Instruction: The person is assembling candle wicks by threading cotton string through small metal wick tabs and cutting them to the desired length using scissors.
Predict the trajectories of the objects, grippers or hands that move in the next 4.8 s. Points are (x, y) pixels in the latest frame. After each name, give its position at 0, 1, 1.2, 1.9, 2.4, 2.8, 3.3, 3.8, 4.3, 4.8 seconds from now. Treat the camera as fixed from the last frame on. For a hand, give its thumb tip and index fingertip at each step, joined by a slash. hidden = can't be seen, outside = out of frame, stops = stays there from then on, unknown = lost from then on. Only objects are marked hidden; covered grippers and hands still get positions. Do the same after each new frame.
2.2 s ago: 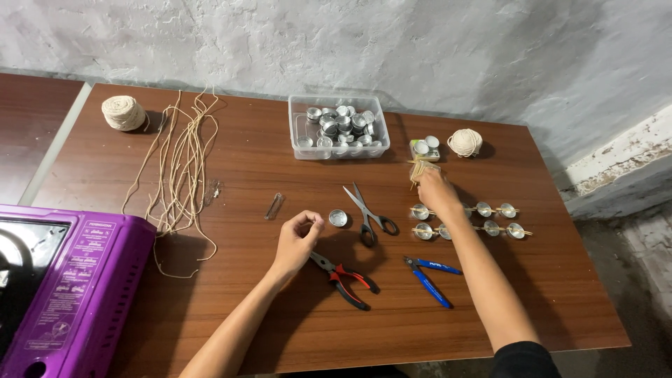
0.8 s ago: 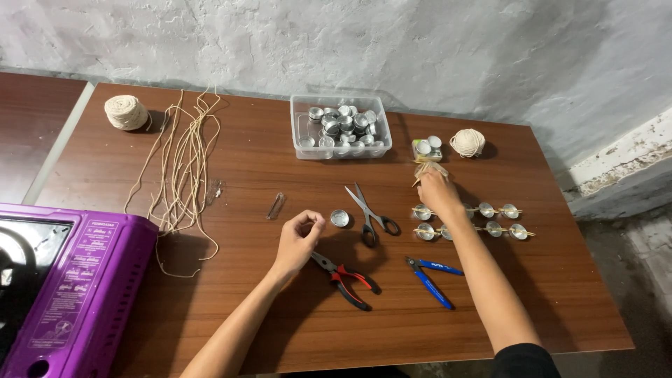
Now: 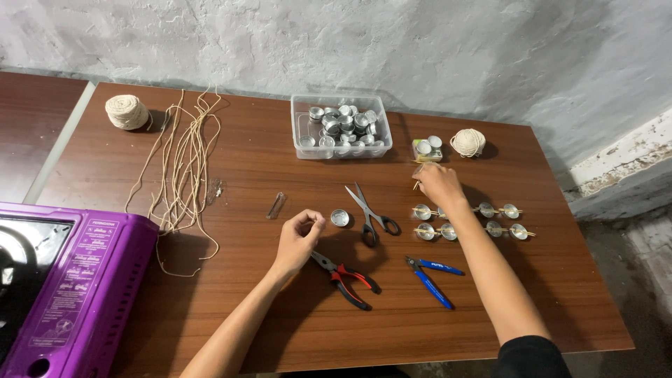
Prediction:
right hand: (420, 184)/(417, 180) (421, 184)/(421, 182) (422, 183)/(423, 184) (423, 184)/(424, 181) (422, 190)/(422, 184) (416, 191)/(415, 183) (422, 187)/(422, 182) (420, 190)/(420, 185) (405, 194)/(404, 184) (403, 197)/(407, 193)

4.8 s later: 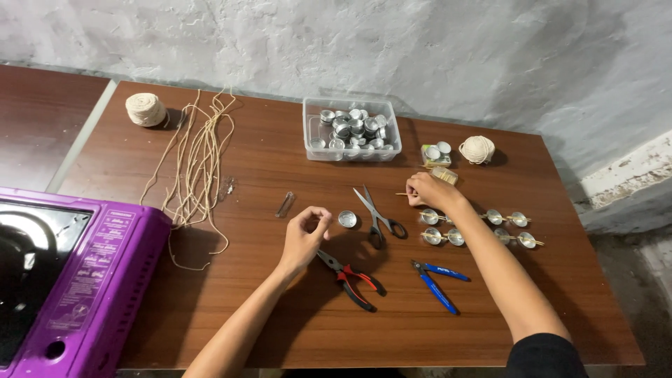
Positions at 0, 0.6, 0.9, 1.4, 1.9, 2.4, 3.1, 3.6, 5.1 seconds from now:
pair of wooden toothpicks: (406, 194) (348, 228) (349, 224) (349, 224) (350, 226) (349, 227) (347, 225) (347, 226) (345, 233)
left hand: (326, 217)/(330, 218) (341, 225)/(343, 219) (345, 227)/(343, 219) (351, 229)/(348, 223) (352, 231)/(350, 225) (351, 227)/(349, 225) (349, 227)/(348, 222) (346, 228)/(344, 226) (340, 230)/(337, 231)
right hand: (410, 200)/(415, 196) (354, 236)/(350, 230) (357, 231)/(351, 221) (355, 231)/(347, 223) (355, 235)/(350, 221) (353, 232)/(345, 226) (356, 231)/(343, 225) (350, 233)/(345, 224) (354, 236)/(346, 235)

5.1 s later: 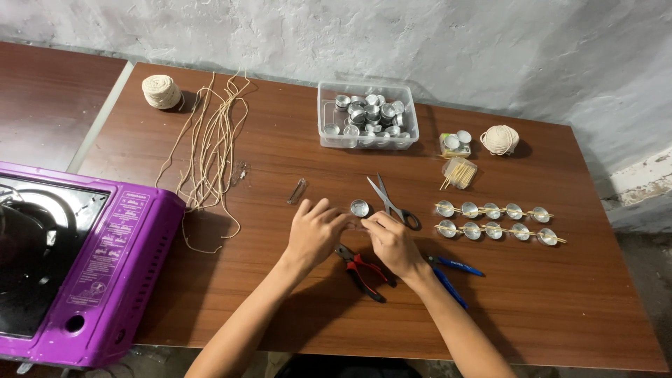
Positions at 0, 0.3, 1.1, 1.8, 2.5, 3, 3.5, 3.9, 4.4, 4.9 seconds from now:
pair of wooden toothpicks: (357, 223) (353, 227) (360, 220) (360, 218) (357, 223) (363, 226) (363, 218) (357, 226) (359, 218) (338, 201)
left hand: (352, 220)/(349, 220) (351, 223)/(351, 221) (350, 223)/(346, 227) (357, 220)/(354, 222) (349, 219)/(345, 225) (362, 225)/(359, 224) (359, 222)/(363, 217) (360, 229)/(355, 227) (357, 217)/(356, 222) (333, 199)/(336, 203)
right hand: (366, 226)/(357, 225) (359, 226)/(357, 228) (368, 221)/(363, 222) (365, 217)/(365, 219) (365, 224)/(364, 228) (364, 223)/(365, 229) (367, 216)/(364, 219) (356, 224)/(353, 228) (359, 219)/(357, 218) (348, 288)/(370, 245)

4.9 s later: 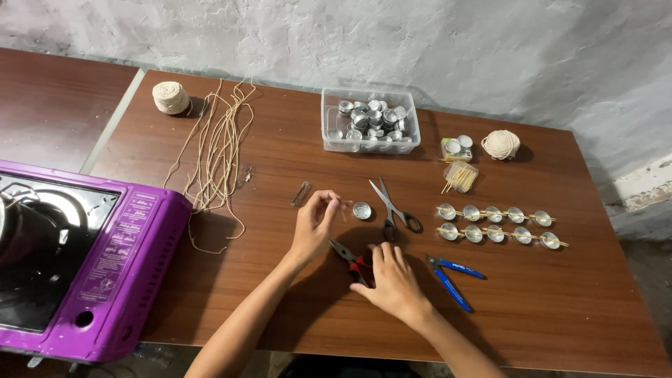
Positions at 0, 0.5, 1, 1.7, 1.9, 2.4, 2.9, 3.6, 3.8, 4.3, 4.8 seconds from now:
red and black needle-nose pliers: (359, 268) (388, 242) (382, 237) (378, 237) stops
pair of wooden toothpicks: (340, 202) (343, 203) (348, 208) (348, 213) (348, 213) stops
left hand: (336, 200)/(338, 203) (342, 206)/(345, 195) (348, 210)/(350, 206) (351, 215)/(351, 210) (349, 215)/(351, 209) (352, 215)/(352, 207) stops
right hand: (350, 288)/(372, 246) (387, 248)/(394, 246) (385, 242)/(388, 256) (377, 244)/(382, 250) (378, 241)/(384, 249) (377, 242)/(384, 246) stops

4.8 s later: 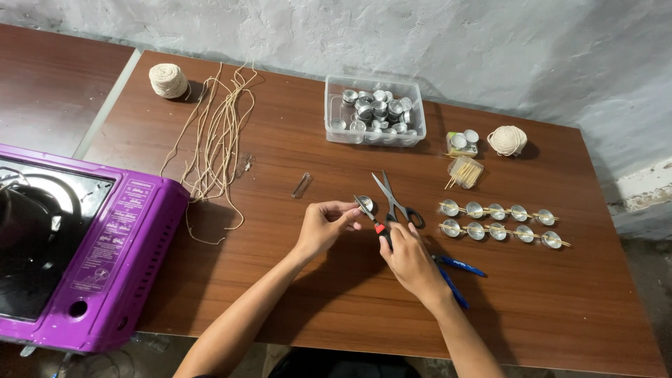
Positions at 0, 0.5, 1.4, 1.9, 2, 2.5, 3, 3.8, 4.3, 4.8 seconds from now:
red and black needle-nose pliers: (381, 229) (386, 231) (380, 231) (380, 231) (380, 232) (393, 234) (359, 250) (365, 256) (353, 252) (293, 258)
pair of wooden toothpicks: (358, 208) (359, 207) (358, 210) (359, 210) (359, 210) (351, 199) (357, 203) (377, 230) (400, 221) (381, 233)
left hand: (361, 211)/(360, 203) (364, 214)/(358, 200) (361, 216)/(356, 206) (362, 217)/(357, 205) (361, 217)/(356, 205) (354, 206)/(352, 200) (360, 212)/(356, 205) (379, 237)/(374, 230) (376, 287)/(379, 261) (305, 288)/(311, 281)
right hand: (377, 240)/(388, 240) (385, 237)/(385, 241) (379, 241)/(388, 242) (378, 241)/(388, 241) (377, 242)/(385, 241) (395, 240)/(396, 250) (352, 261)/(371, 257) (382, 228)/(380, 225) (412, 219)/(410, 216) (397, 229)/(392, 224)

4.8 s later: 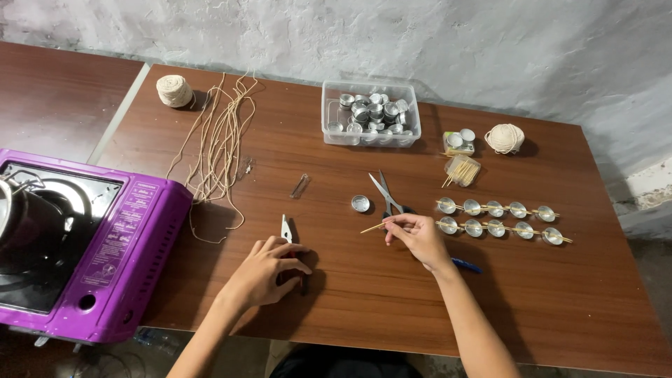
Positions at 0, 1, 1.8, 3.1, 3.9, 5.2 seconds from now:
pair of wooden toothpicks: (373, 228) (361, 232) (354, 245) stops
length of cotton string: hidden hidden hidden hidden (194, 171) (354, 152)
left hand: (298, 281)/(304, 275) (353, 232)/(350, 228) (242, 220)/(230, 218) (205, 207)/(205, 210) (190, 157)/(195, 157) (326, 134)/(320, 124)
right hand: (387, 224)/(384, 219) (369, 240)/(369, 234) (365, 247)/(367, 241) (367, 247)/(368, 243) (368, 245)/(368, 242) (379, 167)/(373, 170)

